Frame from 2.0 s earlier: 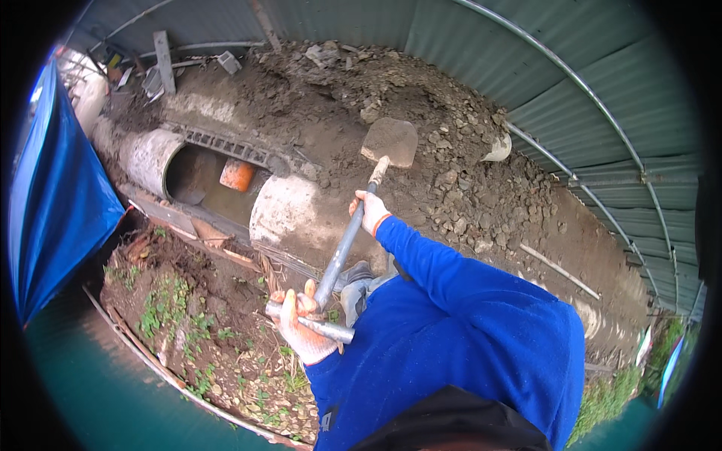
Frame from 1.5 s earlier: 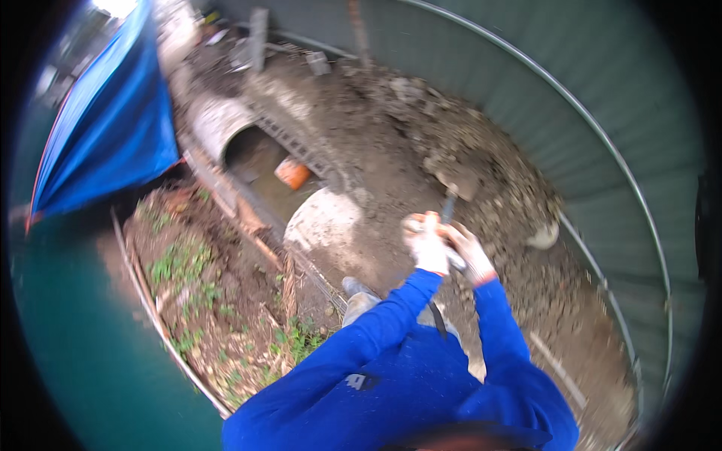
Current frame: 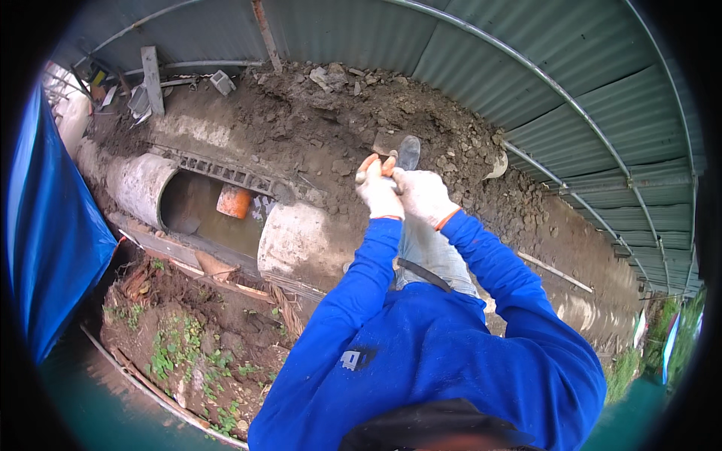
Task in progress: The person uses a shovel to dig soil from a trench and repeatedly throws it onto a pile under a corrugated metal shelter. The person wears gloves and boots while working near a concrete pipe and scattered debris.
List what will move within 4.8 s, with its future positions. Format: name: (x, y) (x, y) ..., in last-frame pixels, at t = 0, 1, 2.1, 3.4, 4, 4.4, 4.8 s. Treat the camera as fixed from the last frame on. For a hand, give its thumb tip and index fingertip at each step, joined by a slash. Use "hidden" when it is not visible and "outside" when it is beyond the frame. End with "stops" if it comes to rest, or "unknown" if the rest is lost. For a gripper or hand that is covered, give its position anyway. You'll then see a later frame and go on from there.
metal shovel with T-handle: (386, 165) (394, 177) (376, 188) (400, 240) (404, 302) (400, 324) (347, 346)
left hand: (378, 164)/(375, 158) (376, 212)/(373, 206) (359, 237)/(361, 239) (387, 327)/(383, 338) (414, 393)/(414, 395) (457, 394)/(459, 397) (451, 384)/(455, 378)
right hand: (395, 191)/(398, 181) (390, 230)/(391, 210) (379, 252)/(366, 223) (388, 210)/(392, 213) (384, 265)/(388, 267) (366, 304)/(369, 305) (320, 343)/(324, 342)

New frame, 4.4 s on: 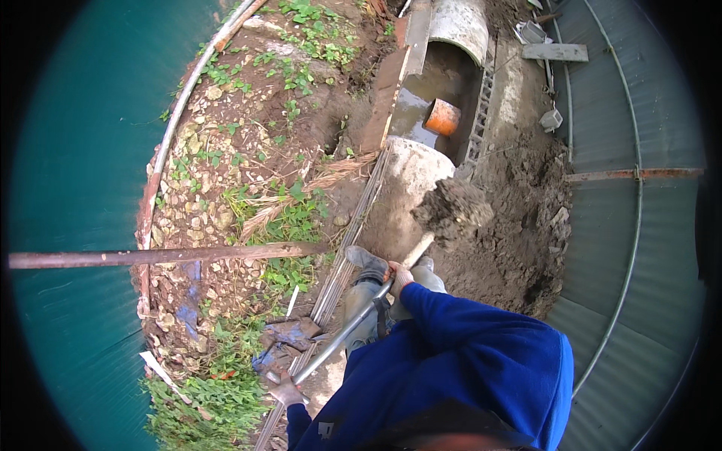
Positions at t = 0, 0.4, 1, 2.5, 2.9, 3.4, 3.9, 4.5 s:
metal shovel with T-handle: (376, 300) (357, 243) (334, 169) (354, 123) (349, 146) (384, 223) (446, 280) (521, 317)
left hand: (283, 370)/(275, 372) (311, 367)/(315, 369) (288, 204)/(293, 205) (292, 206)/(297, 204) (289, 230)/(295, 234) (296, 258)/(297, 257) (399, 264)/(395, 256) (549, 313)/(549, 310)
right hand: (390, 261)/(389, 265) (350, 208)/(352, 213) (333, 160)/(335, 163) (344, 126)/(348, 131) (339, 154)/(341, 158) (388, 208)/(387, 214) (446, 258)/(441, 261) (511, 299)/(507, 298)

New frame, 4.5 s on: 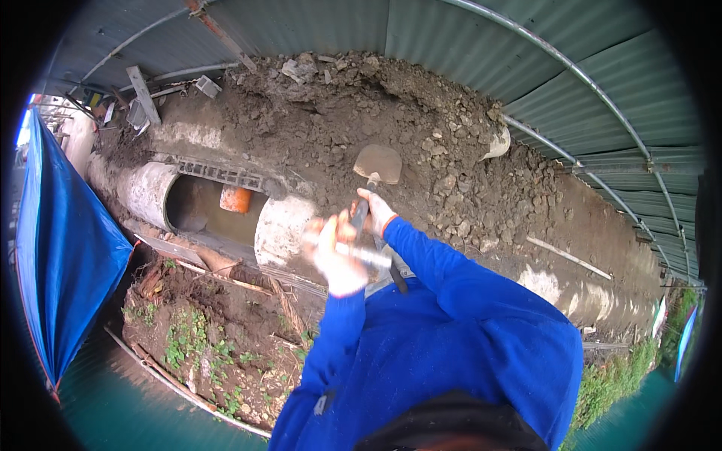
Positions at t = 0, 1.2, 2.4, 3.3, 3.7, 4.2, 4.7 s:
metal shovel with T-handle: (362, 209) (338, 200) (339, 191) (343, 212) (352, 216) (373, 221) (381, 259)
left hand: (324, 223)/(318, 228) (352, 196)/(358, 185) (318, 231)/(321, 226) (340, 240)/(349, 244) (333, 263)/(335, 269) (353, 291)/(355, 296) (372, 351)/(377, 355)
right hand: (358, 192)/(357, 200) (349, 218)/(363, 209) (321, 243)/(322, 230) (340, 259)/(334, 238) (370, 191)/(385, 184) (368, 180)/(371, 184) (372, 226)/(374, 227)

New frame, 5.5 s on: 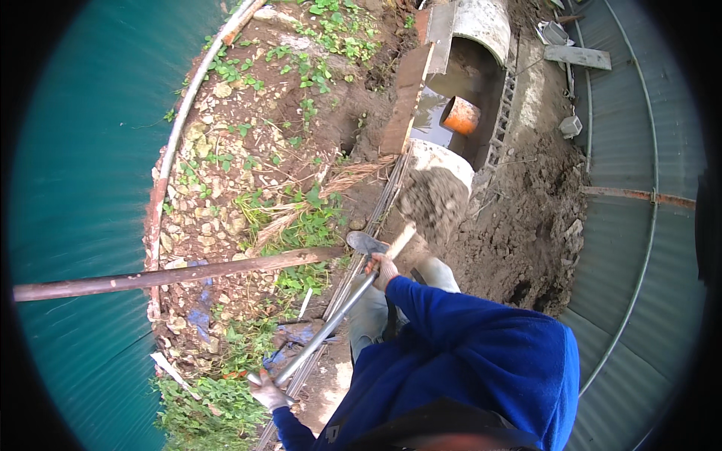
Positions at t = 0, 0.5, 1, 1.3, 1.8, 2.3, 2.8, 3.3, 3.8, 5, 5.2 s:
metal shovel with T-handle: (362, 288) (353, 210) (330, 141) (349, 166) (362, 227) (449, 286) (522, 334) (522, 337) (515, 310) (526, 304) (517, 305)
left hand: (261, 370)/(262, 374) (298, 322)/(308, 327) (289, 163)/(298, 160) (292, 224)/(296, 227) (337, 271)/(327, 270) (437, 332)/(440, 326) (537, 340)/(537, 334) (516, 336)/(516, 331) (515, 316)/(515, 312) (512, 295)/(515, 295) (506, 303)/(509, 301)
right hand: (374, 254)/(376, 257) (352, 179)/(353, 183) (327, 145)/(326, 148) (333, 185)/(333, 191) (351, 220)/(352, 226) (425, 261)/(421, 264) (514, 314)/(512, 315) (505, 351)/(513, 347) (506, 326)/(507, 325) (513, 310)/(509, 311) (506, 311)/(501, 315)

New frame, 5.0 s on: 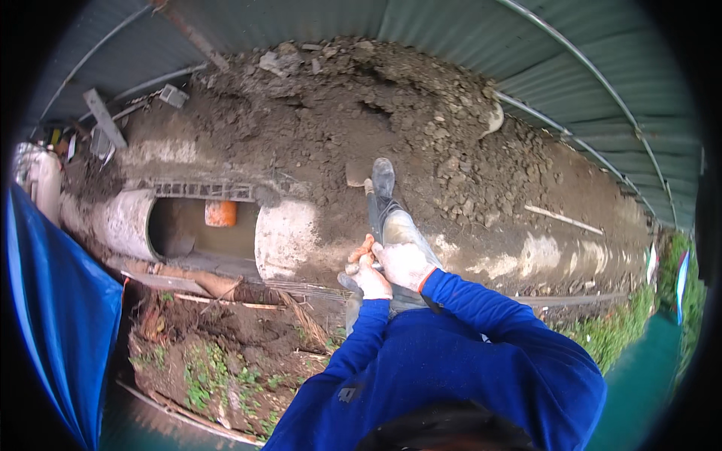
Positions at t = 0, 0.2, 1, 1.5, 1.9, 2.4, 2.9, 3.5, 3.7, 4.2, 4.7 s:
metal shovel with T-handle: (372, 216) (374, 239) (439, 204) (434, 157) (419, 190) (418, 148) (405, 168) (377, 165) (372, 176) (389, 195) (402, 198)
left hand: (362, 251)/(362, 247) (374, 257)/(372, 245) (436, 228)/(435, 211) (416, 184)/(417, 174) (393, 222)/(394, 215) (370, 158)/(378, 152) (364, 193)/(373, 191) (334, 195)/(337, 193) (341, 214)/(342, 213) (371, 271)/(369, 271) (393, 273)/(392, 275)
right hand: (378, 261)/(383, 256) (382, 269)/(390, 264) (444, 248)/(450, 235) (433, 199)/(437, 195) (414, 237)/(419, 228) (392, 174)/(392, 178) (385, 199)/(384, 210) (353, 211)/(354, 204) (353, 227)/(352, 214) (388, 250)/(385, 233) (391, 158)/(396, 164)

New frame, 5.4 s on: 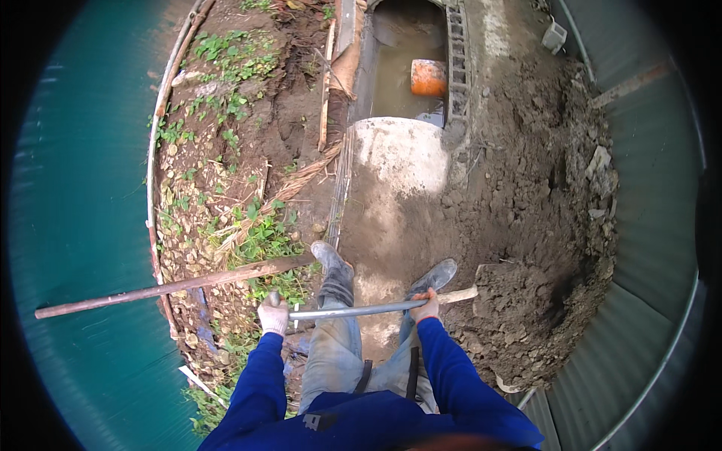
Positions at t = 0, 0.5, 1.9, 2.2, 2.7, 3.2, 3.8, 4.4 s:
metal shovel with T-handle: (389, 308) (316, 305) (236, 160) (255, 173) (210, 152) (209, 178) (199, 248) (269, 326)
left hand: (282, 301)/(281, 299) (232, 320)/(233, 318) (207, 191)/(221, 185) (198, 207)/(201, 215) (174, 172)/(177, 174) (170, 205)/(172, 201) (184, 292)/(182, 281) (226, 368)/(228, 359)
right hand: (432, 287)/(429, 297) (363, 273)/(359, 284) (244, 164)/(245, 167) (247, 175)/(249, 178) (219, 170)/(218, 171) (225, 196)/(222, 201) (219, 238)/(217, 248) (285, 293)/(281, 301)

